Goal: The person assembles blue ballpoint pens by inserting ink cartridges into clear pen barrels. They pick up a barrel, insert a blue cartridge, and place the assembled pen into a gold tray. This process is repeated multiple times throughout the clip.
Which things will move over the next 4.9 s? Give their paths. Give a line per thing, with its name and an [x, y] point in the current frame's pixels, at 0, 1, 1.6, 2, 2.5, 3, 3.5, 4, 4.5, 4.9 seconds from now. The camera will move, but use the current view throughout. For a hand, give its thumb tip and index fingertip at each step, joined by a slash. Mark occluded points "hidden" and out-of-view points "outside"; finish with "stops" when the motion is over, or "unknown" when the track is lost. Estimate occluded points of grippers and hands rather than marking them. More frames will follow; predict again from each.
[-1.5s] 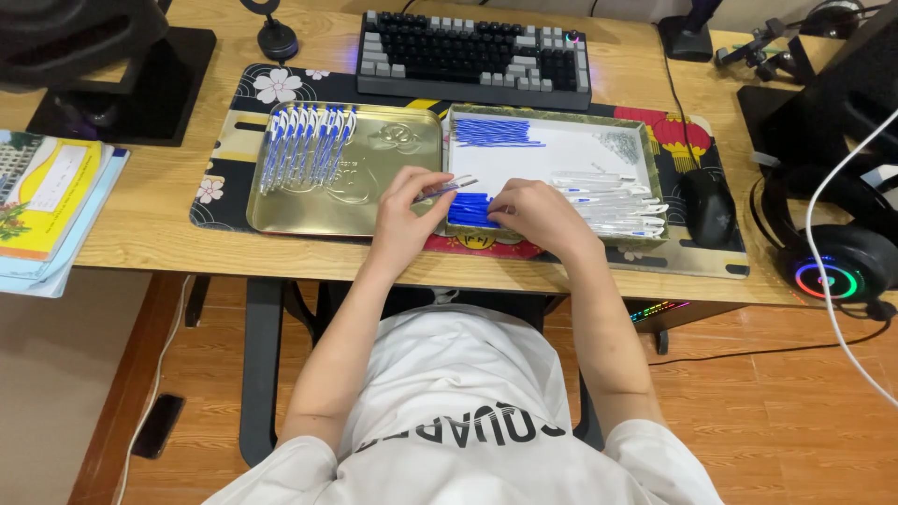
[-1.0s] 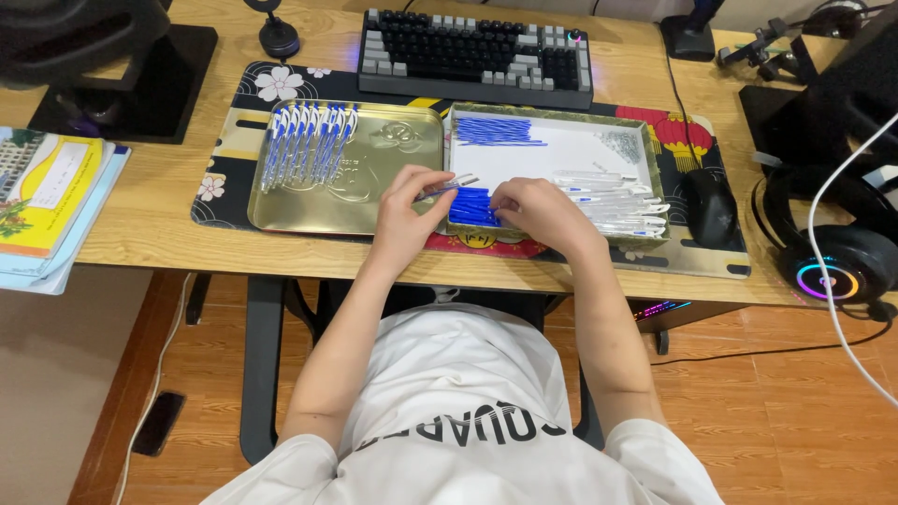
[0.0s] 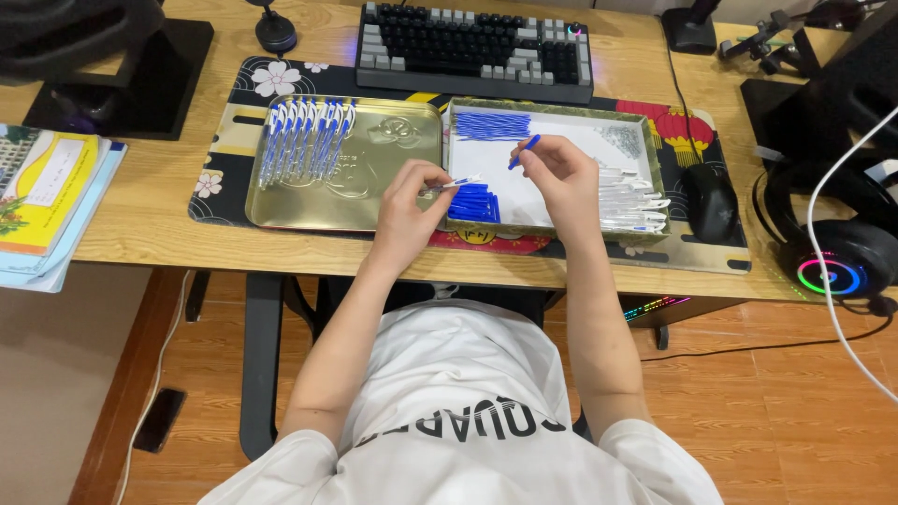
short blue pen plunger: [523, 151] [497, 170] [490, 172] [485, 179] [482, 173] [474, 172] [467, 165] [471, 168] [471, 175] [478, 173]
left hand: [456, 189]/[451, 182] [449, 190]/[447, 187] [447, 191]/[445, 189] [450, 192]/[450, 190] [447, 186]/[447, 177] [446, 186]/[444, 178] [438, 182]/[433, 172] [439, 183]/[429, 155] [446, 187]/[438, 162] [448, 186]/[442, 175]
right hand: [520, 155]/[520, 144] [487, 175]/[488, 168] [500, 168]/[496, 165] [487, 179]/[486, 175] [487, 182]/[484, 166] [480, 199]/[476, 167] [489, 197]/[481, 165] [490, 197]/[476, 168] [492, 197]/[473, 176] [510, 201]/[498, 180]

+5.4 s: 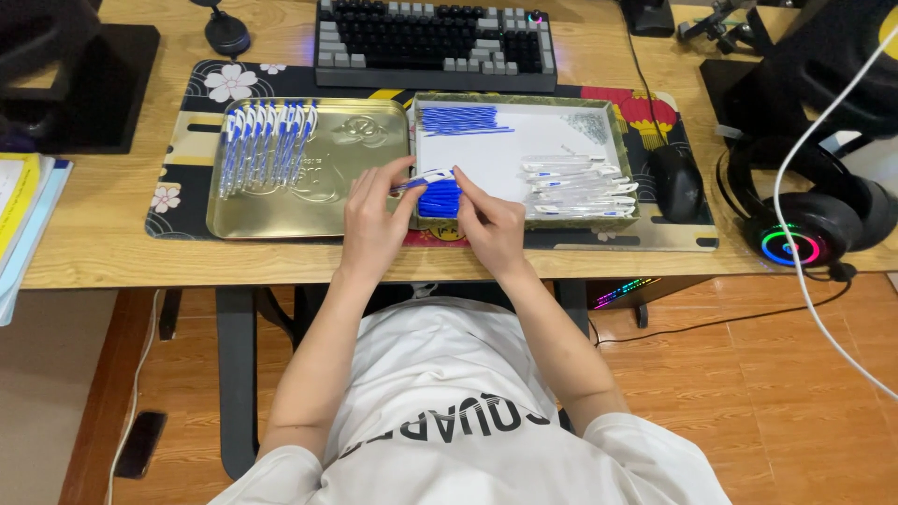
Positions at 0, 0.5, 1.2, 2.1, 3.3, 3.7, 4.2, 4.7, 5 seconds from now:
clear pen barrel with white clip: [418, 181] [416, 173] [278, 88] [304, 128] hidden hidden hidden hidden hidden
short blue pen plunger: [450, 173] [450, 162] [290, 57] hidden hidden hidden hidden hidden hidden
clear pen barrel with white clip: hidden hidden hidden hidden hidden [468, 166] [420, 127] [400, 156] [395, 184]
left hand: [424, 184]/[415, 162] [422, 179]/[417, 168] [271, 95]/[278, 91] [305, 127]/[297, 119] [407, 162]/[415, 166] [458, 181]/[462, 153] [410, 167]/[414, 142] [399, 171]/[400, 155] [394, 171]/[405, 170]
right hand: [465, 198]/[454, 173] [478, 194]/[461, 187] [481, 191]/[462, 190] [476, 192]/[457, 188] [552, 152]/[551, 159] [473, 160]/[475, 150] [571, 118]/[587, 141] [569, 163]/[562, 150] [552, 140]/[546, 118]

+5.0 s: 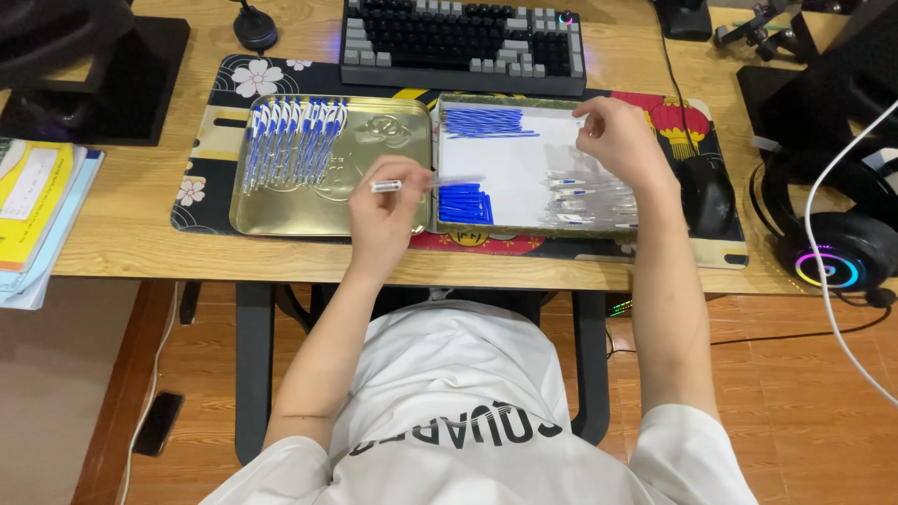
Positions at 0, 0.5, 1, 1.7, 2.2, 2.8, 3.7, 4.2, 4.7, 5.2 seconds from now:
clear pen barrel with white clip: [421, 182] [440, 176] [445, 204] [447, 208] [451, 190] [443, 167] [447, 167] [435, 151] [440, 155] [440, 148]
small metal spring: [579, 121] [538, 165] [482, 190] [476, 192] hidden hidden hidden hidden hidden hidden
thin blue ink cartridge: hidden hidden hidden hidden hidden hidden [520, 142] [529, 113] [548, 101] [533, 102]
left hand: [421, 170]/[432, 169] [437, 196]/[439, 146] [464, 208]/[465, 185] [468, 206]/[470, 188] [471, 191]/[473, 173] [456, 172]/[459, 154] [455, 172]/[460, 155] [449, 157]/[453, 136] [457, 156]/[463, 134] [456, 156]/[448, 144]
right hand: [580, 143]/[575, 120] [542, 164]/[542, 154] [489, 193]/[486, 184] [482, 195]/[479, 186] [485, 182]/[476, 169] [508, 157]/[502, 154] [522, 145]/[511, 128] [524, 120]/[519, 106] [541, 104]/[547, 85] [533, 102]/[527, 99]

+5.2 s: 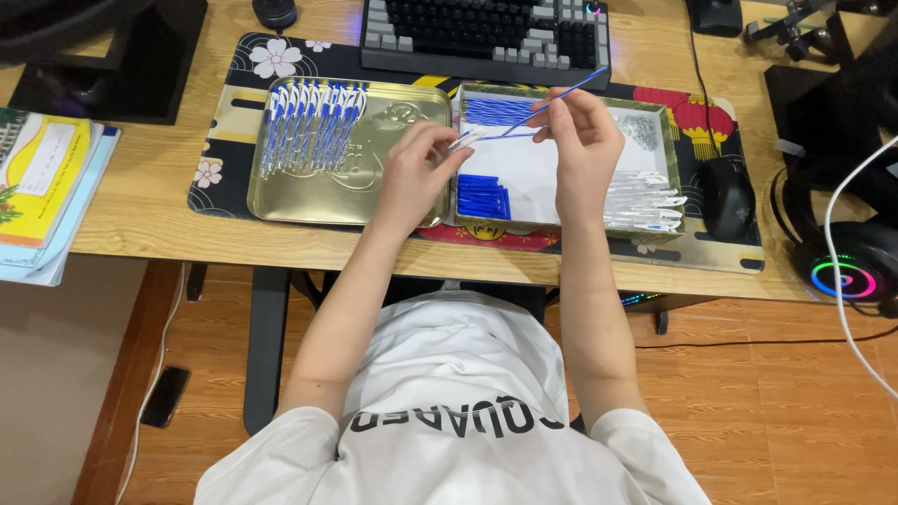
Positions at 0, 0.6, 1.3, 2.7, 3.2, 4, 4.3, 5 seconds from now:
thin blue ink cartridge: [554, 101] [578, 86] [530, 105] [508, 132] hidden hidden hidden hidden
short blue pen plunger: hidden hidden hidden hidden hidden hidden [517, 128] [543, 118]
right hand: [556, 102]/[549, 98] [571, 91]/[562, 91] [528, 109]/[523, 105] [483, 170]/[479, 163] [471, 162]/[472, 153] [496, 130]/[478, 115] [492, 131]/[496, 123] [526, 118]/[522, 111]

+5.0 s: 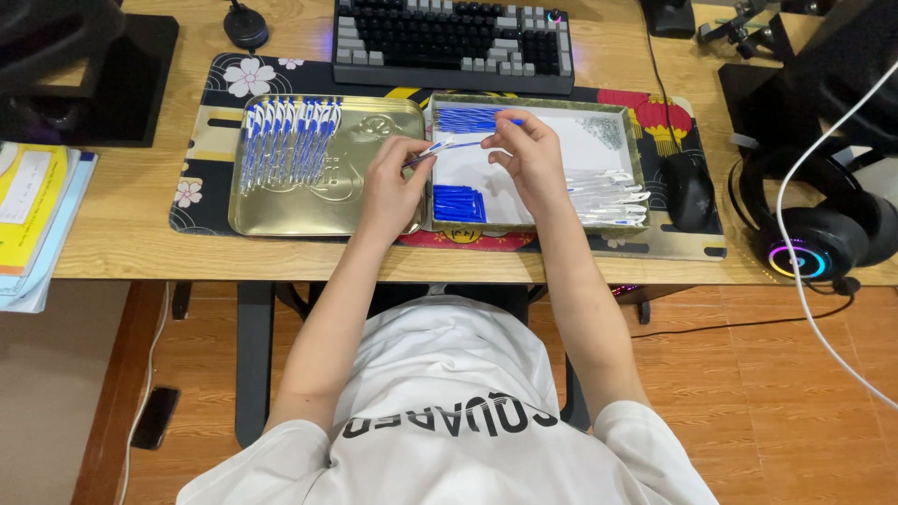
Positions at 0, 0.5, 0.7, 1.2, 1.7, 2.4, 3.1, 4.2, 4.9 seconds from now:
clear pen barrel with white clip: [424, 154] [424, 146] [427, 141] [435, 149] [436, 148] [436, 149] [430, 143] stops
short blue pen plunger: [516, 122] [510, 107] [509, 104] [481, 126] [474, 127] [467, 132] stops
left hand: [433, 160]/[431, 147] [435, 153]/[435, 139] [433, 149]/[433, 135] [437, 154]/[437, 146] [439, 154]/[437, 146] [439, 154]/[439, 141] [439, 150]/[440, 134] [439, 145]/[426, 123] [443, 147]/[428, 137]
right hand: [500, 122]/[496, 116] [525, 101]/[505, 95] [513, 101]/[506, 86] [496, 112]/[499, 103] [488, 119]/[486, 105] [469, 128]/[469, 114] [471, 126]/[458, 115] [490, 116]/[472, 118] [496, 119]/[481, 156]

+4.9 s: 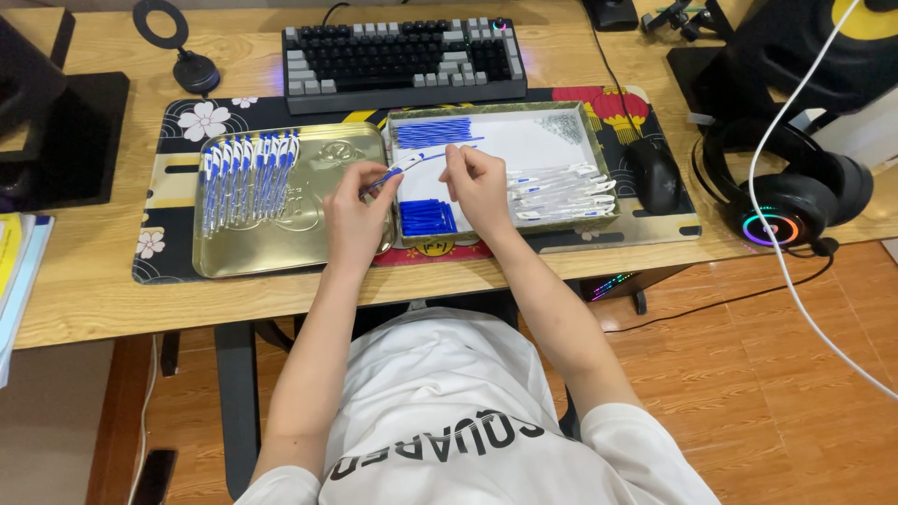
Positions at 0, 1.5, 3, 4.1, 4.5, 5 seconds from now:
clear pen barrel with white clip: [391, 173] [409, 181] [276, 133] hidden hidden hidden
short blue pen plunger: [421, 157] [443, 170] [283, 111] hidden hidden hidden
clear pen barrel with white clip: hidden hidden hidden hidden [518, 179] [488, 125]
left hand: [402, 179]/[386, 171] [420, 188]/[397, 156] [270, 142]/[272, 122] [333, 147]/[334, 142] [344, 149]/[345, 146] [395, 152]/[397, 147]
right hand: [449, 145]/[440, 183] [460, 146]/[480, 80] [486, 139]/[484, 119] [512, 167]/[508, 166] [509, 171]/[503, 169] [489, 130]/[489, 127]

